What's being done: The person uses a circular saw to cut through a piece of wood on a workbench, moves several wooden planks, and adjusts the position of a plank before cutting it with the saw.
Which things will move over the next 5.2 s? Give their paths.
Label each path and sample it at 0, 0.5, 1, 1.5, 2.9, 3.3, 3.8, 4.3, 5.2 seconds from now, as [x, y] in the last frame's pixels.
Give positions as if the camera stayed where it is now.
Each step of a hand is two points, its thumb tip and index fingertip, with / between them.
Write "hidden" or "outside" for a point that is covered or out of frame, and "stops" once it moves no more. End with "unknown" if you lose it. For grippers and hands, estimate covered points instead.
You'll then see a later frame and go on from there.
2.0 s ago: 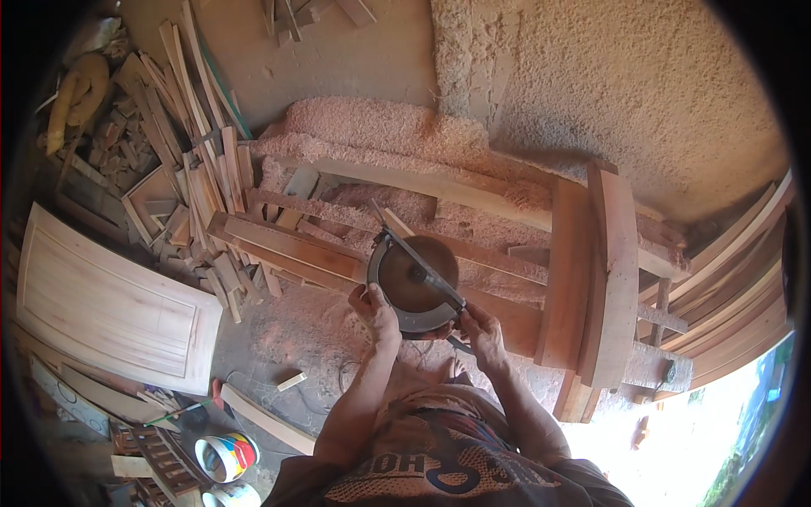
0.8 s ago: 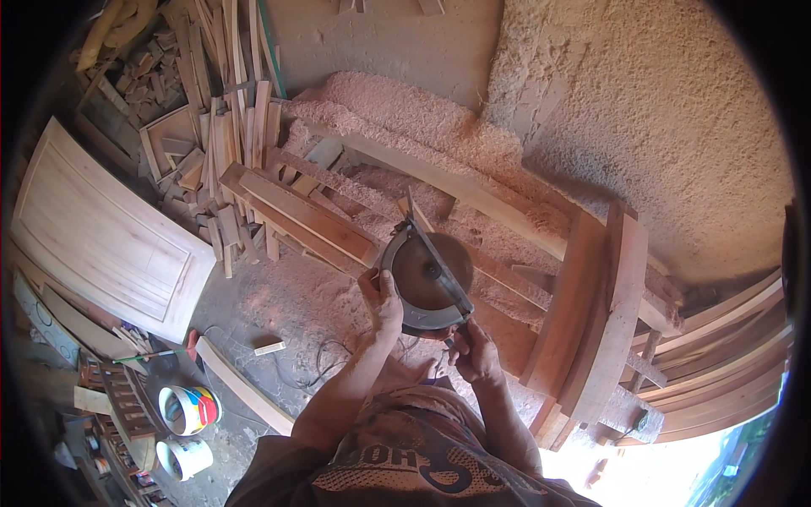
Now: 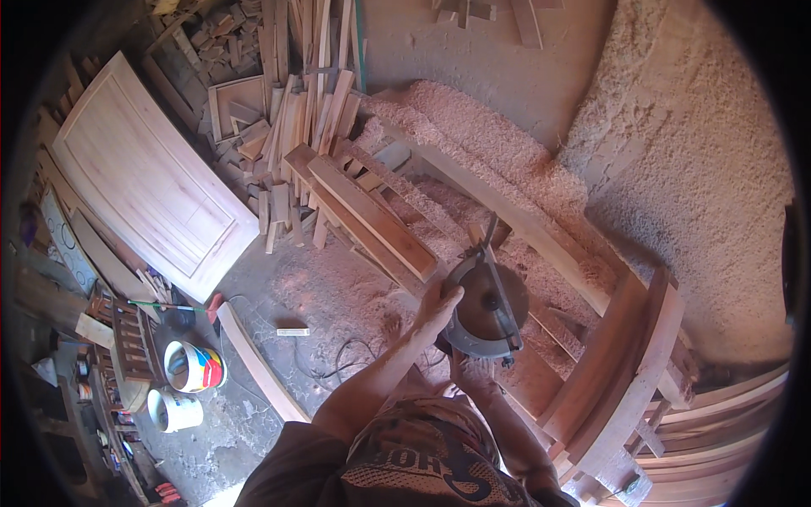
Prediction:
circular saw: [485, 308] [503, 295] [443, 288] [440, 295] [429, 283] [408, 263] [386, 243] [361, 225] [338, 198]
short thick wooden plank: [371, 215] [371, 215] [371, 215] [366, 210] [360, 204] [352, 197] [346, 189] [299, 164] [299, 164]
left hand: [460, 287]/[457, 285] [510, 274]/[498, 267] [358, 241]/[368, 210] [397, 257]/[407, 235] [384, 266]/[397, 235] [370, 235]/[378, 217] [354, 221]/[362, 204] [315, 239]/[313, 244] [306, 223]/[317, 226]
right hand: [453, 355]/[451, 334] [471, 339]/[480, 309] [458, 335]/[456, 292] [455, 331]/[448, 295] [439, 317]/[442, 306] [417, 297]/[419, 284] [391, 273]/[394, 262] [365, 251]/[367, 238] [334, 216]/[338, 206]

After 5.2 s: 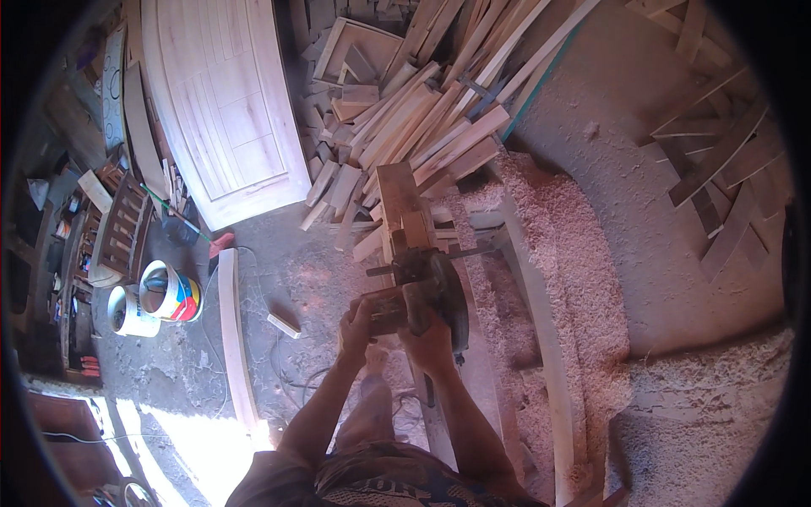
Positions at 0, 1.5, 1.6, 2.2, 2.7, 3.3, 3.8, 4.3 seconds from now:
circular saw: [417, 297] [396, 204] [391, 186] [496, 290] [534, 465] [540, 475] [533, 473] [530, 476]
short thick wooden plank: [417, 238] [417, 238] [417, 238] [429, 297] [436, 357] [429, 359] [426, 359] [442, 361]
left hand: [365, 300]/[373, 302] [351, 209]/[360, 214] [349, 192]/[357, 195] [423, 301]/[397, 291] [429, 361]/[417, 338] [404, 379]/[443, 345] [415, 377]/[407, 358] [458, 390]/[430, 358]
right hand: [402, 326]/[413, 311] [387, 222]/[395, 210] [389, 205]/[394, 192] [499, 328]/[511, 298] [527, 493]/[548, 464] outside/[564, 476] outside/[555, 476] [530, 506]/[546, 477]

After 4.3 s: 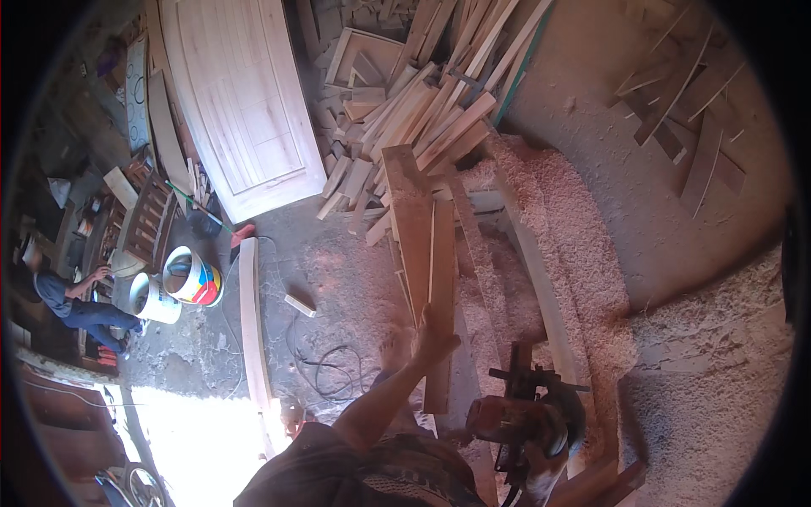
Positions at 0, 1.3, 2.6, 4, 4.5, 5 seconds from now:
circular saw: [528, 411] [450, 410] [442, 403] stops
short thick wooden plank: [440, 304] [428, 266] [423, 268] [426, 270] stops
left hand: [457, 336]/[430, 304] [411, 288]/[414, 257] [431, 323]/[443, 310] [427, 320]/[441, 307] stops
right hand: [530, 445]/[546, 414] [440, 457]/[460, 436] [430, 441]/[446, 426] [421, 438]/[434, 421] [421, 438]/[439, 417] [423, 444]/[438, 428]

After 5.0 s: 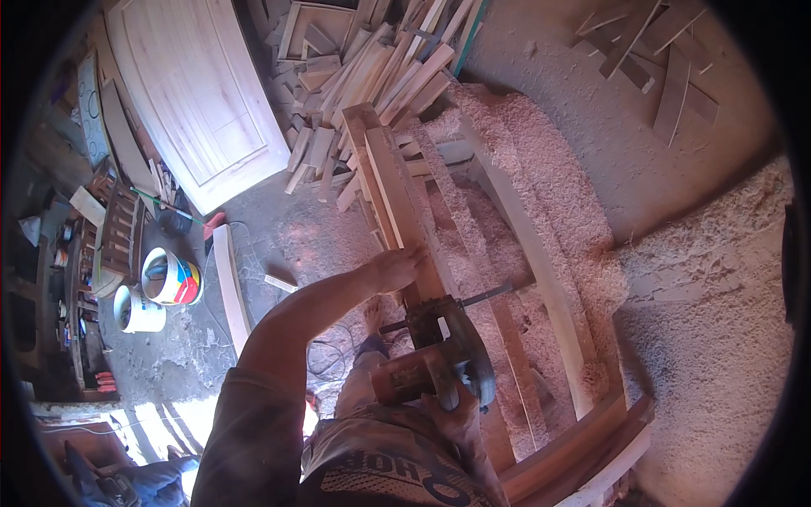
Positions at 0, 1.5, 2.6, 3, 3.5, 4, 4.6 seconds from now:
circular saw: [437, 357] [412, 280] [380, 196] [373, 169] [369, 148] [361, 95] [488, 238]
short thick wooden plank: [404, 218] [396, 179] [343, 48] [343, 48] [343, 48] [343, 48] [398, 194]
left hand: [407, 272]/[422, 255] [387, 210]/[399, 193] [321, 202]/[337, 220] [332, 178]/[342, 184] [326, 159]/[335, 164] [322, 103]/[329, 110] [418, 247]/[385, 233]
right hand: [427, 397]/[439, 378] [402, 317]/[411, 303] [368, 215]/[379, 206] [362, 188]/[374, 181] [354, 162]/[366, 154] [358, 108]/[364, 100] [496, 270]/[499, 254]

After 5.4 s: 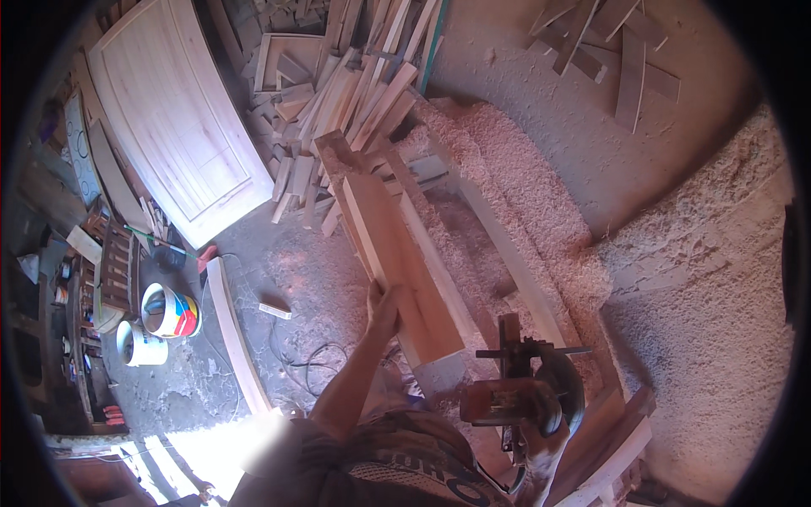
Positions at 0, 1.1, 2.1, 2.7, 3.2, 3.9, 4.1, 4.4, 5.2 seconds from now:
circular saw: [526, 390] [454, 337] [457, 411] [444, 463] [447, 469] [436, 448] [436, 441] [443, 439] [489, 411]
short thick wooden plank: [400, 269] [326, 317] [301, 274] stops
short thick wooden plank: [593, 433] [593, 433] [593, 433] [593, 433] [547, 441] [595, 366] [548, 274] [378, 229] [372, 257]
left hand: [399, 284]/[394, 277] [314, 308]/[318, 314] [305, 301]/[307, 301] [574, 383]/[575, 380] [552, 422]/[547, 416] [594, 358]/[590, 350] [543, 268]/[536, 252] [395, 231]/[381, 222] [410, 292]/[378, 278]
right hand: [528, 422]/[542, 387] [465, 346]/[472, 321] [431, 435]/[451, 426] [413, 455]/[434, 452] [411, 464]/[431, 456] [398, 456]/[420, 452] [413, 456]/[427, 455] [436, 451]/[459, 429] [494, 441]/[508, 408]

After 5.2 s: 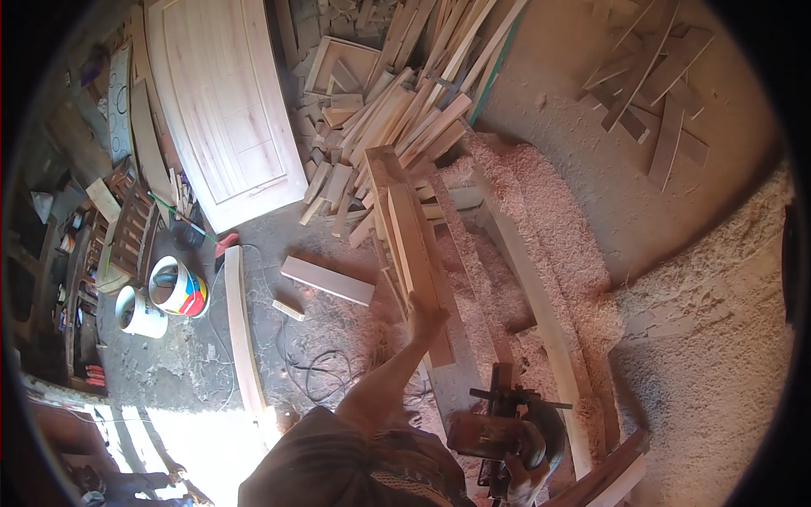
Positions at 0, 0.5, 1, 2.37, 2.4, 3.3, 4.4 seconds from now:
circular saw: [512, 431] [479, 405] [447, 380] [433, 347] [433, 346] [419, 294] [403, 244]
short thick wooden plank: [419, 273] [410, 252] [414, 253] [414, 237] [414, 236] [407, 219] [400, 173]
left hand: [445, 312]/[415, 295] [417, 274]/[397, 259] [403, 310]/[430, 293] [405, 282]/[419, 270] [405, 280]/[418, 268] [389, 247]/[404, 234] [356, 247]/[363, 256]
right hand: [514, 459]/[529, 430] [474, 447]/[484, 430] [442, 414]/[452, 398] [426, 380]/[433, 371] [425, 377]/[432, 369] [410, 327]/[417, 318] [391, 259]/[401, 250]

